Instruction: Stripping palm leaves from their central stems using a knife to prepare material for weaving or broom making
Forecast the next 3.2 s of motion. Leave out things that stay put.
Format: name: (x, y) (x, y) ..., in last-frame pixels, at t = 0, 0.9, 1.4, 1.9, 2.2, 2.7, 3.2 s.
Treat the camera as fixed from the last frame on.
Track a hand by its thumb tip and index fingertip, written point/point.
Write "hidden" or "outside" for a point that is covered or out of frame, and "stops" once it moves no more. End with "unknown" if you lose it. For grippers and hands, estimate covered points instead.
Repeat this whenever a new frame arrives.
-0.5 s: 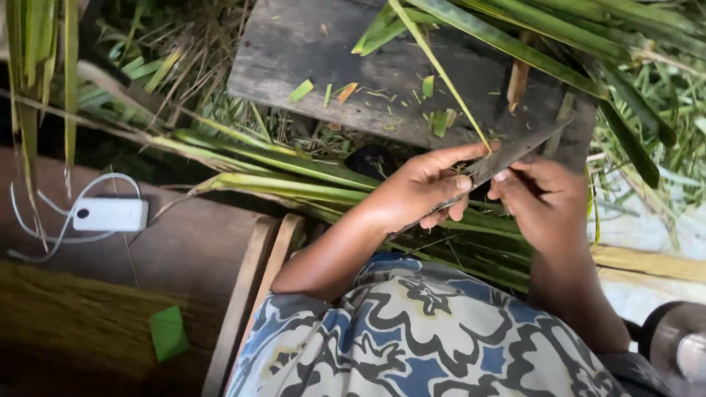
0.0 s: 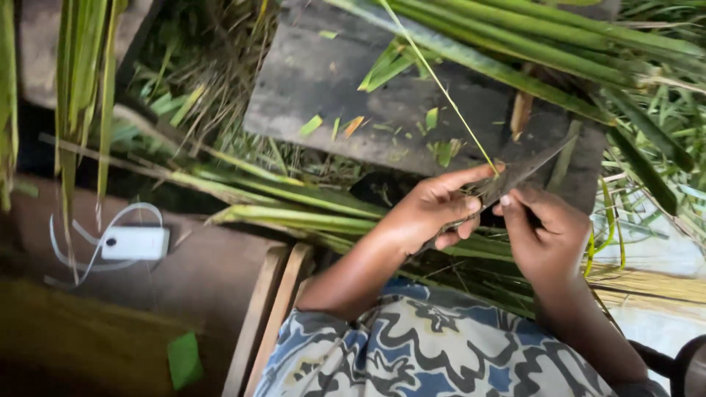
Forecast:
long metal knife: (499, 187) (327, 144) (419, 151) (529, 203) (522, 211) (456, 159) (341, 111)
thin palm leaf midrib: (439, 85) (440, 152) (597, 40) (443, 62) (412, 34) (395, 85) (391, 121)
left hand: (479, 207)/(495, 168) (327, 119)/(322, 87) (418, 166)/(428, 124) (519, 208)/(539, 183) (512, 217)/(531, 189) (443, 172)/(458, 138) (335, 124)/(341, 81)
right hand: (506, 201)/(507, 192) (594, 232)/(586, 225) (597, 199)/(594, 188) (535, 209)/(531, 206) (532, 217)/(531, 214) (516, 205)/(514, 196) (560, 206)/(558, 202)

